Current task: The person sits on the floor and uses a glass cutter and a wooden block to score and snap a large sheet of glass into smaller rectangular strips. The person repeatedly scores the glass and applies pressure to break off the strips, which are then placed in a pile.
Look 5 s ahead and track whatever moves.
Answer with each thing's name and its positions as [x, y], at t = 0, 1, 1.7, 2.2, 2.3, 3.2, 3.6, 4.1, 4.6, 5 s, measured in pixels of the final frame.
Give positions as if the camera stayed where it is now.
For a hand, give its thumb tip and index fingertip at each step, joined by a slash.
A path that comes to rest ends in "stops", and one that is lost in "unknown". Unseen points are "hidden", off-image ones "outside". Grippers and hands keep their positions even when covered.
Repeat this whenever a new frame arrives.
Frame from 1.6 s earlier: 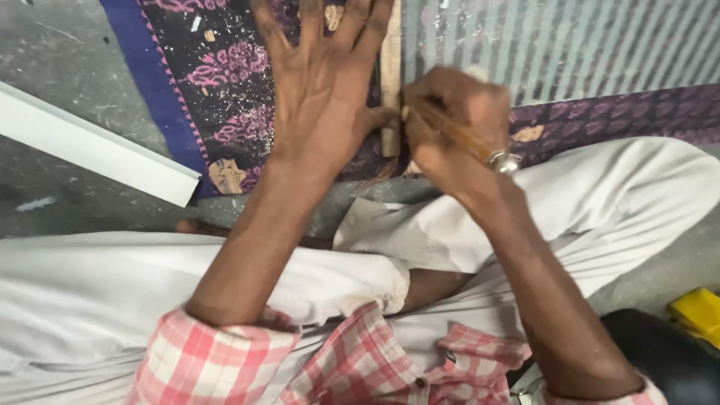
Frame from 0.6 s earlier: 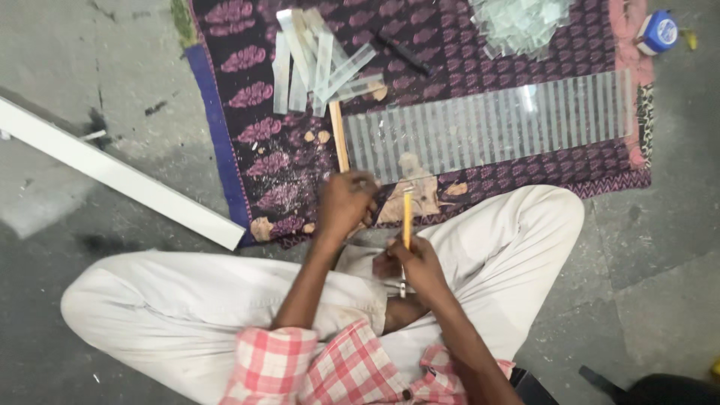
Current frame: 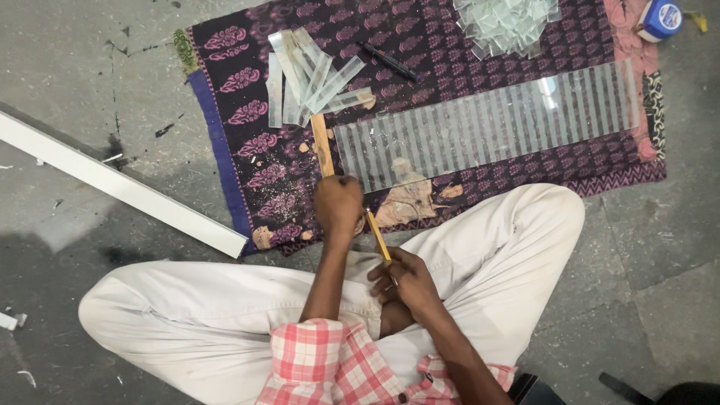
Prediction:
yellow-handled glass cutter: [381, 245] [379, 224] [376, 226] [376, 219] [375, 221] [362, 246] [371, 246] [405, 216] [396, 216] [438, 204]
narrow wooden block: [325, 163] [325, 163] [325, 163] [325, 163] [325, 163] [325, 163] [325, 163] [322, 157] [355, 156] [366, 153]
narrow glass strip: hidden hidden hidden hidden hidden [324, 130] [317, 89] [312, 60] stops
left hand: [351, 176]/[353, 188] [355, 170]/[356, 174] [356, 166]/[356, 172] [355, 165]/[355, 169] [355, 166]/[356, 170] [331, 148]/[332, 151] [316, 110]/[316, 114] [328, 161]/[312, 160] [348, 152]/[340, 147] [362, 159]/[343, 148]
right hand: [389, 263]/[377, 252] [385, 248]/[381, 233] [383, 242]/[374, 231] [382, 239]/[373, 227] [381, 236]/[374, 224] [372, 273]/[364, 264] [382, 274]/[376, 258] [422, 247]/[416, 224] [421, 228]/[413, 213] [463, 220]/[454, 202]

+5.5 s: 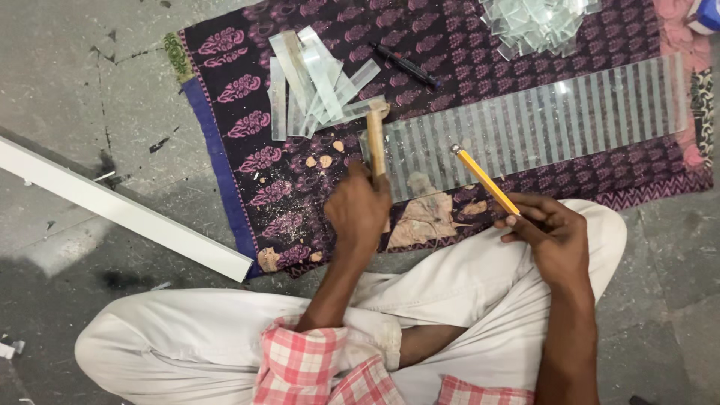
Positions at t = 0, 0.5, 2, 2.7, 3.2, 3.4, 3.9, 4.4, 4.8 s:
yellow-handled glass cutter: [491, 186] [486, 188] [514, 223] [499, 224] [451, 180] [432, 153] [419, 164] stops
narrow wooden block: [379, 166] [370, 174] [360, 164] stops
left hand: [382, 178]/[365, 176] [369, 178]/[354, 161] [383, 222]/[365, 144] [387, 218]/[362, 135] [389, 221]/[364, 136] [388, 222]/[361, 137] [389, 220]/[358, 136] [388, 219]/[363, 138] [373, 207]/[362, 137]
right hand: [511, 218]/[510, 196] [509, 217]/[507, 196] [490, 230]/[488, 226] [475, 231]/[478, 222] [428, 179]/[427, 173] [397, 146]/[403, 142] [386, 149]/[384, 144] stops

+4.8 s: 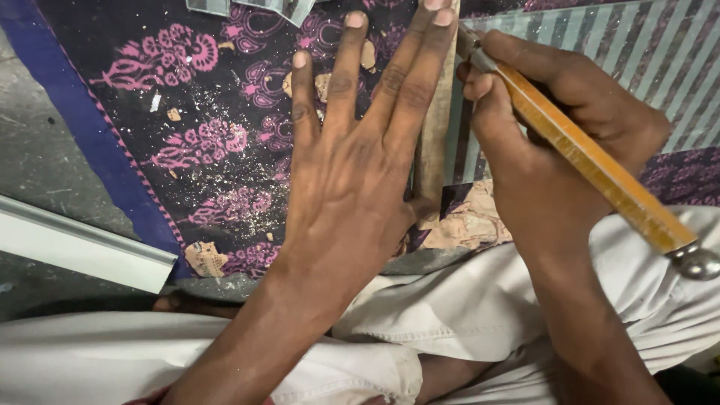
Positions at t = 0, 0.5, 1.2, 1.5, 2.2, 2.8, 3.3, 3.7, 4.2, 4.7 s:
yellow-handled glass cutter: [585, 152] [578, 151] [545, 148] [529, 161] [533, 126] [556, 104] [540, 104] [513, 168] [499, 236] [493, 248]
narrow wooden block: [436, 118] [436, 121] [436, 112] [439, 110] [424, 99] [424, 106] [426, 118] [428, 103] [429, 102] [434, 94]
left hand: [404, 182]/[433, 30] [409, 150]/[437, 17] [434, 209]/[429, 26] [431, 204]/[431, 35] [398, 160]/[424, 9] [413, 128]/[425, 18] [413, 148]/[424, 24] [413, 163]/[431, 16] [417, 167]/[429, 14] [439, 180]/[432, 2]
right hand: [492, 74]/[497, 50] [490, 73]/[492, 50] [484, 94]/[502, 55] [476, 88]/[492, 42] [460, 45]/[468, 32] [467, 54]/[464, 37] [470, 58]/[468, 42] [460, 117]/[464, 121] [455, 192]/[460, 188] [447, 210]/[456, 207]

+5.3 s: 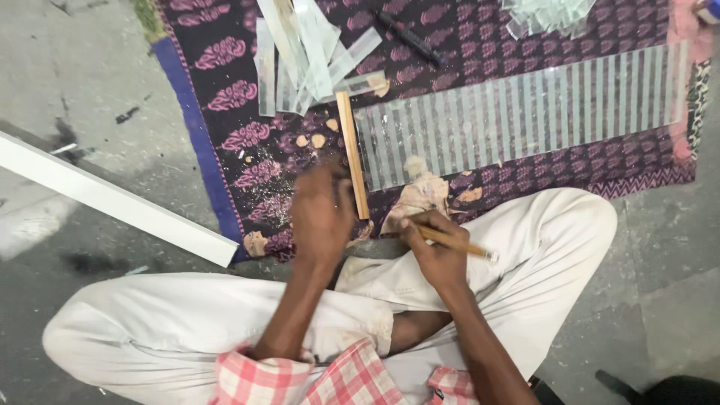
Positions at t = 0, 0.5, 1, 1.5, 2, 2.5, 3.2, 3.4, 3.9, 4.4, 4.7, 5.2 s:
yellow-handled glass cutter: [450, 241] [416, 206] [395, 272] [393, 238] [396, 228] [392, 226] [360, 273] [374, 260] [373, 255] [352, 236] [357, 242] [357, 242]
narrow wooden block: [353, 155] [329, 153] [320, 155] stops
large striped glass sheet: [518, 115] [518, 115] [527, 120] [520, 120] [517, 120] [516, 119] [527, 121] [527, 121] [527, 121] [527, 121] [489, 110] [487, 120]
narrow glass strip: hidden hidden hidden hidden hidden hidden [350, 128] [346, 114] hidden hidden hidden hidden
left hand: [343, 187]/[337, 160] [362, 174]/[344, 178] [362, 158]/[350, 167] [369, 162]/[367, 163] [375, 164]/[374, 166] [376, 166]/[375, 174] [352, 146]/[353, 151] [343, 129]/[343, 135] [280, 141]/[271, 171] [271, 166]/[266, 158] [265, 156]/[260, 148] [265, 161]/[265, 153]
right hand: [406, 224]/[410, 229] [404, 218]/[406, 236] [407, 284]/[387, 276] [402, 263]/[390, 247] [405, 257]/[395, 236] [400, 250]/[389, 233] [384, 302]/[368, 285] [389, 296]/[376, 278] [386, 290]/[377, 269] [398, 241]/[392, 218] [635, 88]/[641, 76] [674, 81]/[674, 74]

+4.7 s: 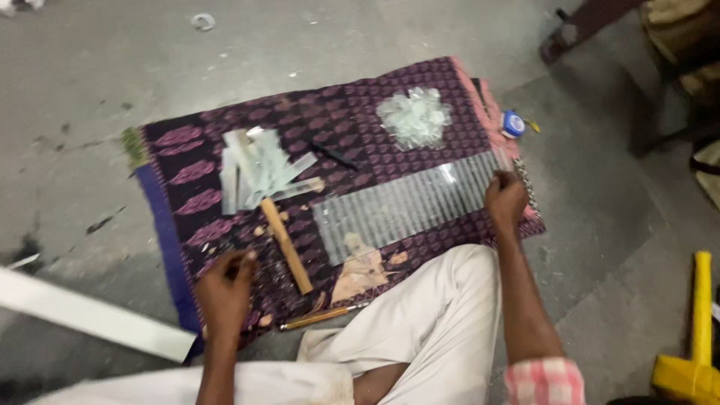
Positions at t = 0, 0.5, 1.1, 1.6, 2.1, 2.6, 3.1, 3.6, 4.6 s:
narrow wooden block: [287, 245] [287, 245] [287, 245] [287, 245] [309, 265] [312, 265] [310, 260] [302, 256] [288, 259]
large striped glass sheet: [413, 206] [415, 214] [407, 222] [414, 214] stops
left hand: [251, 257]/[246, 253] [250, 264]/[248, 258] [259, 265]/[256, 262] [238, 251]/[244, 283] [174, 266]/[201, 230] [160, 273]/[227, 237] [212, 260]/[236, 253] [225, 269]/[222, 243] [297, 292]/[284, 241]
right hand: [494, 180]/[495, 173] [520, 173]/[520, 170] [510, 175]/[510, 173] [343, 250]/[351, 243] [310, 272]/[313, 261] [318, 269]/[319, 252] [314, 268]/[318, 254] [306, 273]/[310, 252] [307, 284]/[308, 266]

